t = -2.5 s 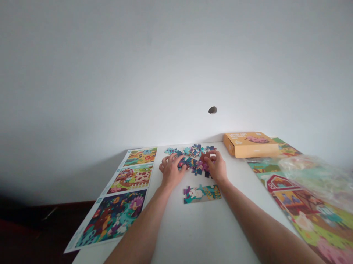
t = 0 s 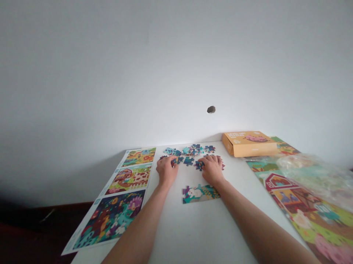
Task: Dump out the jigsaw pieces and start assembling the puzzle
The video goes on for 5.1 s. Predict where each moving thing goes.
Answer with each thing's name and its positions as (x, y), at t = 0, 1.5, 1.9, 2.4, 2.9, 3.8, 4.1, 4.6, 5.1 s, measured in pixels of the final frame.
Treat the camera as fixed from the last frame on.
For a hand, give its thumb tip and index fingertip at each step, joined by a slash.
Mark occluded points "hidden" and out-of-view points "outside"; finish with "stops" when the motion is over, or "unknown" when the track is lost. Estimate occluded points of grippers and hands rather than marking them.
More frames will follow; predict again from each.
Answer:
left hand: (174, 163)/(176, 157) (187, 169)/(191, 164) (187, 169)/(189, 163) (189, 171)/(190, 160) (185, 169)/(186, 162) (174, 160)/(178, 155) (181, 166)/(179, 155) (176, 166)/(178, 158) unknown
right hand: (205, 167)/(199, 161) (196, 158)/(194, 152) (207, 160)/(200, 157) (200, 166)/(197, 154) (210, 160)/(212, 151) (194, 166)/(192, 159) (194, 170)/(187, 165) (197, 171)/(193, 159) (198, 168)/(196, 160)

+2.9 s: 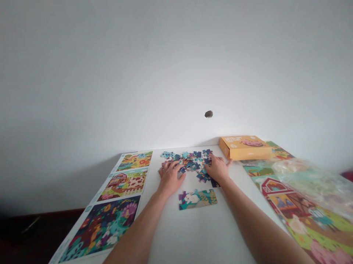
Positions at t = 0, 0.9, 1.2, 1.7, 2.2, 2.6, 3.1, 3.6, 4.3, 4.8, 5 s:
left hand: (182, 173)/(183, 166) (172, 165)/(175, 159) (178, 170)/(177, 159) (173, 170)/(175, 162) unknown
right hand: (207, 164)/(209, 155) (192, 171)/(189, 164) (191, 174)/(185, 170) (194, 176)/(190, 163) (195, 172)/(194, 165) (193, 175)/(189, 165) (191, 175)/(188, 169) (198, 172)/(192, 166) (192, 173)/(188, 164) (188, 166)/(186, 160) (189, 166)/(187, 162)

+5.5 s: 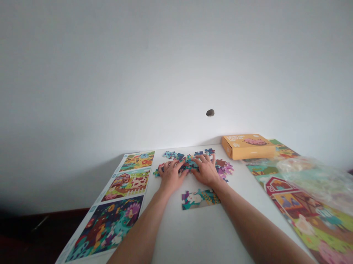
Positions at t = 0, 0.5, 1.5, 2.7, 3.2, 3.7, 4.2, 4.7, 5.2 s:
left hand: (184, 170)/(185, 164) (185, 173)/(187, 164) (177, 169)/(177, 159) (183, 168)/(186, 162) (169, 167)/(169, 161) (183, 170)/(183, 164) (182, 170)/(184, 166) (186, 173)/(188, 168) (167, 170)/(171, 161)
right hand: (192, 169)/(191, 159) (190, 175)/(190, 162) (190, 173)/(189, 165) (196, 165)/(189, 163) (199, 167)/(194, 165) (194, 171)/(191, 168) (192, 178)/(189, 168) (201, 179)/(191, 168) (200, 176)/(191, 165)

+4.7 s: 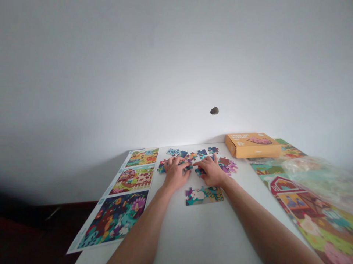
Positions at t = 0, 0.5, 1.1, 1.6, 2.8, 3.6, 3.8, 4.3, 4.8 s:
light blue jigsaw piece: hidden hidden hidden hidden (190, 179) (181, 195) stops
left hand: (189, 171)/(191, 166) (171, 167)/(174, 158) (183, 167)/(185, 163) (184, 166)/(186, 162) (192, 173)/(196, 167) (184, 187)/(185, 186) (183, 187)/(185, 183) (182, 204)/(183, 190) (182, 206)/(184, 191)
right hand: (204, 176)/(194, 166) (203, 173)/(194, 162) (197, 172)/(195, 161) (204, 166)/(204, 157) (194, 174)/(189, 162) (195, 195)/(187, 175) (195, 195)/(187, 177) (195, 195)/(187, 178) (195, 195)/(187, 181)

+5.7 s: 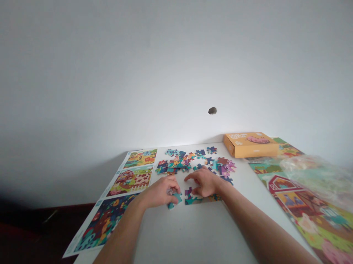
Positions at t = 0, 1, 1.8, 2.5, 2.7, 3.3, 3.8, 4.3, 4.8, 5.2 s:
light blue jigsaw piece: (175, 199) (178, 199) (180, 199) (180, 199) (180, 199) (180, 199) (179, 198) (182, 185) (199, 166) (198, 168)
left hand: (179, 202)/(180, 195) (177, 207)/(180, 193) (179, 205)/(186, 197) (178, 210)/(183, 187) (176, 206)/(179, 190) (179, 209)/(180, 193) (178, 206)/(181, 193) (182, 180)/(180, 180) (174, 174)/(178, 165) (178, 179)/(182, 169)
right hand: (193, 194)/(185, 181) (194, 194)/(185, 181) (194, 194)/(185, 181) (193, 194)/(185, 181) (193, 194)/(184, 181) (193, 194)/(184, 180) (193, 194)/(184, 180) (188, 191)/(187, 185) (204, 162)/(206, 165) (204, 163)/(208, 165)

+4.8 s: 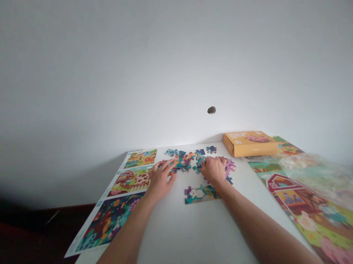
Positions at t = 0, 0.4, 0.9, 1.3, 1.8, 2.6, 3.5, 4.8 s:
purple and teal jigsaw piece: hidden (186, 167) (186, 167) (187, 168) (184, 176) (184, 175) (185, 186) (178, 195)
left hand: (174, 174)/(177, 164) (178, 178)/(182, 169) (179, 180)/(183, 172) (179, 177)/(183, 166) (181, 175)/(181, 170) (181, 180)/(182, 172) (185, 185)/(186, 185) (180, 193)/(176, 194)
right hand: (204, 162)/(206, 165) (204, 163)/(208, 164) (190, 173)/(186, 165) (191, 167)/(190, 168) (188, 175)/(185, 172) (190, 177)/(186, 172) (200, 180)/(190, 161) (192, 192)/(186, 170)

